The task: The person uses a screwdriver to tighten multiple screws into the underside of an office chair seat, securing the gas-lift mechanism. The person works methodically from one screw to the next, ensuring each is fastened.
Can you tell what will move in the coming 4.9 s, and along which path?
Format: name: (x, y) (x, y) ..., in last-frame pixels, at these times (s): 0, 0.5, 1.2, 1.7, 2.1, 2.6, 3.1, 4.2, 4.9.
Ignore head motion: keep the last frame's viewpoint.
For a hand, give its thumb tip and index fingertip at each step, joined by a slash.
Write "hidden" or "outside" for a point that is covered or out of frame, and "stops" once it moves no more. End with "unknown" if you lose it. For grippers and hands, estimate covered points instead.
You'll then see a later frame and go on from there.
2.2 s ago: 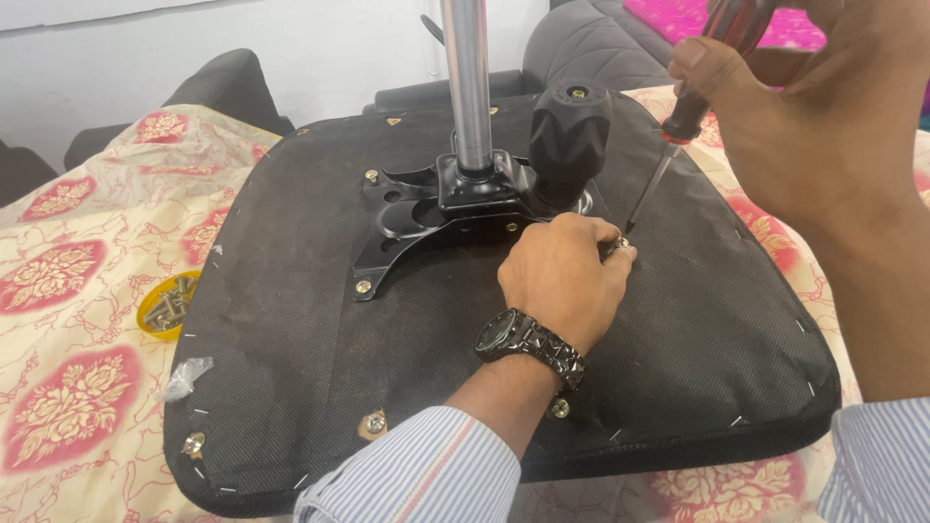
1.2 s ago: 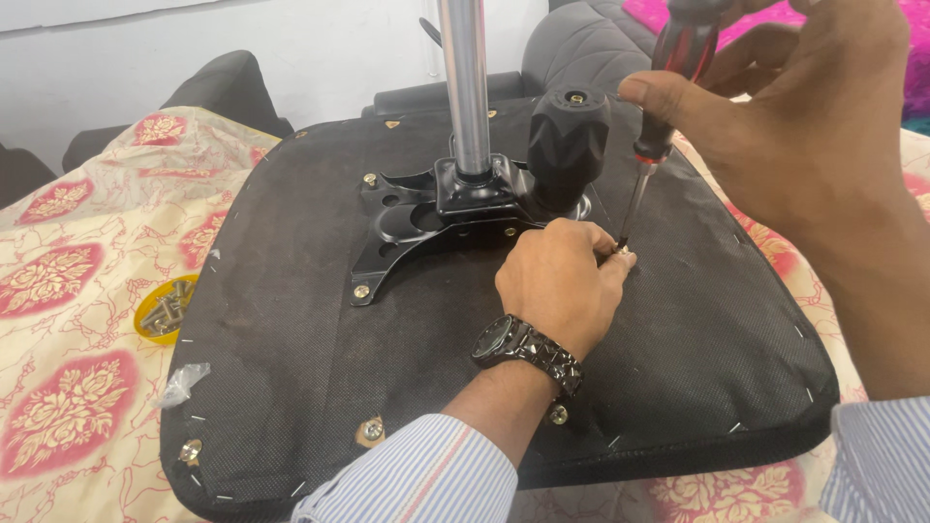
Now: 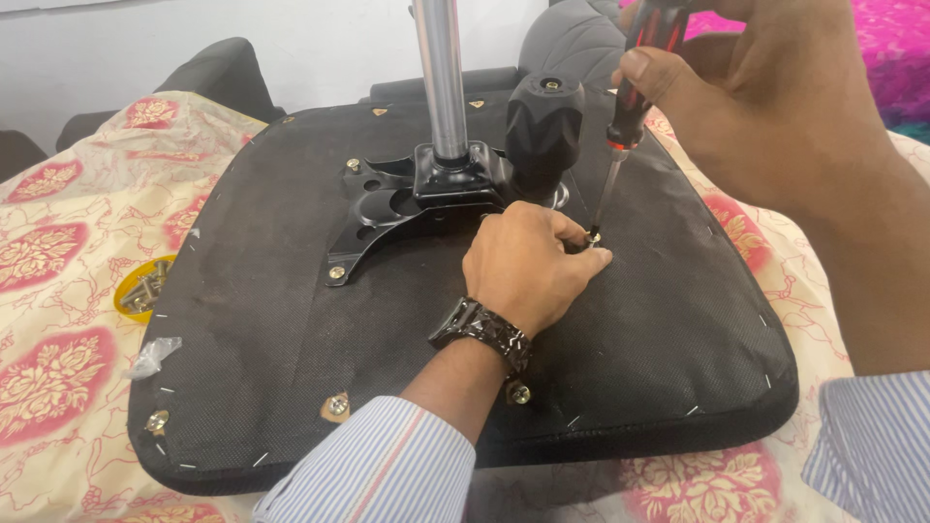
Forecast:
red and black screwdriver: (628, 116) (628, 115) (630, 119) (632, 127) (632, 104) (659, 81) (655, 79) (634, 86) (633, 96)
small metal screw: (594, 238) (596, 236) (593, 238) (594, 245) (595, 234) (610, 225) (613, 224) (608, 221) (600, 225)
left hand: (602, 255)/(584, 244) (597, 250)/(587, 242) (590, 247)/(588, 248) (593, 252)/(588, 253) (590, 241)/(590, 239) (613, 228)/(607, 226) (612, 232)/(605, 225) (606, 231)/(600, 230) (601, 233)/(592, 230)
right hand: (646, 69)/(658, 21) (648, 43)/(651, 15) (633, 42)/(655, 60) (626, 55)/(646, 67) (647, 42)/(656, 25) (654, 32)/outside (643, 27)/outside (610, 28)/outside (607, 59)/outside

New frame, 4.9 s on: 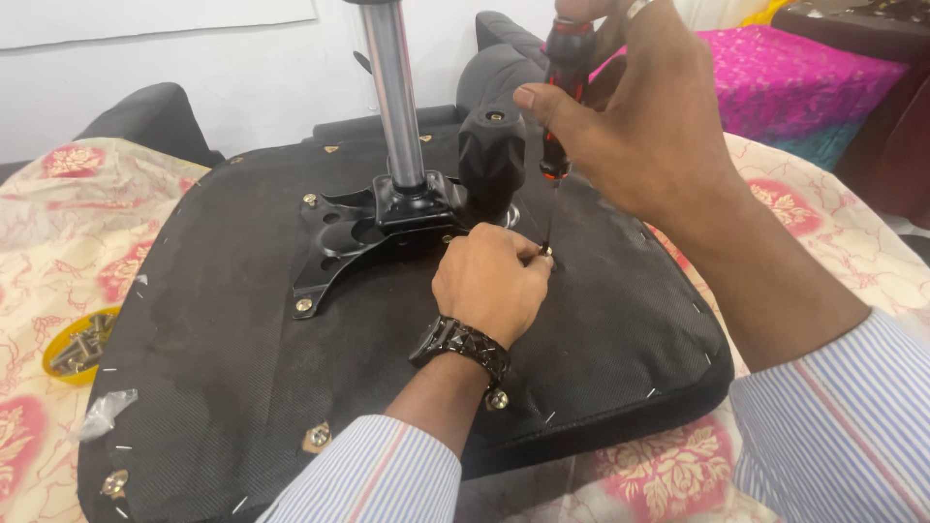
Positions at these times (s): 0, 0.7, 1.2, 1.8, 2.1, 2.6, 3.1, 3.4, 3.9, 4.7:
red and black screwdriver: (558, 139) (559, 131) (551, 131) (574, 134) (571, 131) (571, 131) (564, 136) (555, 138) (554, 139) (534, 144)
right hand: (532, 110)/(573, 36) (539, 79)/outside (535, 78)/outside (537, 85)/(596, 7) (557, 86)/(597, 6) (559, 93)/(599, 7) (552, 96)/(591, 10) (543, 99)/(576, 20) (526, 84)/(567, 29) (478, 101)/(537, 17)

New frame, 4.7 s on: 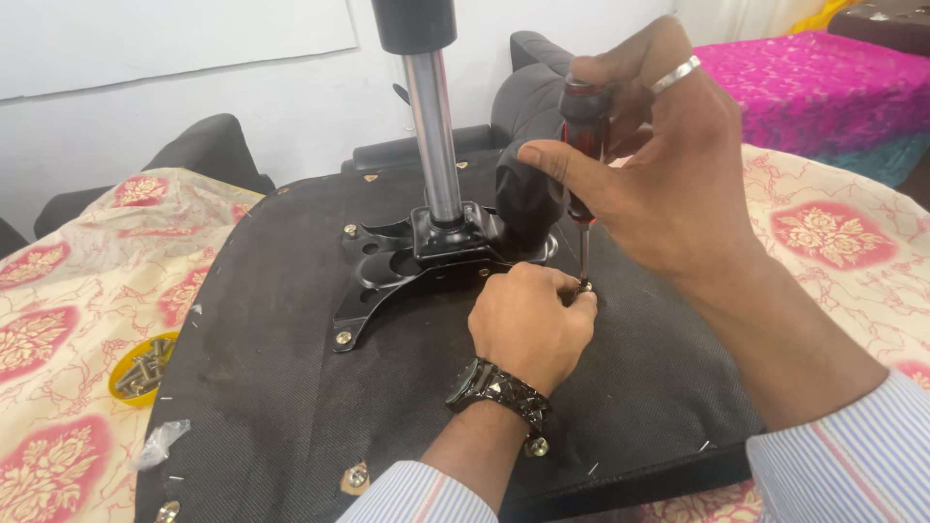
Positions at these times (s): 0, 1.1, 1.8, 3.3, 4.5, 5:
red and black screwdriver: (581, 192) (598, 179) (586, 176) (599, 177) (597, 176) (605, 180)
left hand: (588, 294)/(579, 291) (590, 292)/(579, 286) (575, 290)/(568, 285) (574, 293)/(569, 291) stops
right hand: (524, 149)/(587, 68) (570, 127)/(608, 60) (573, 123)/(599, 59) (580, 140)/(630, 47) (588, 136)/(639, 49) (591, 143)/(649, 61)

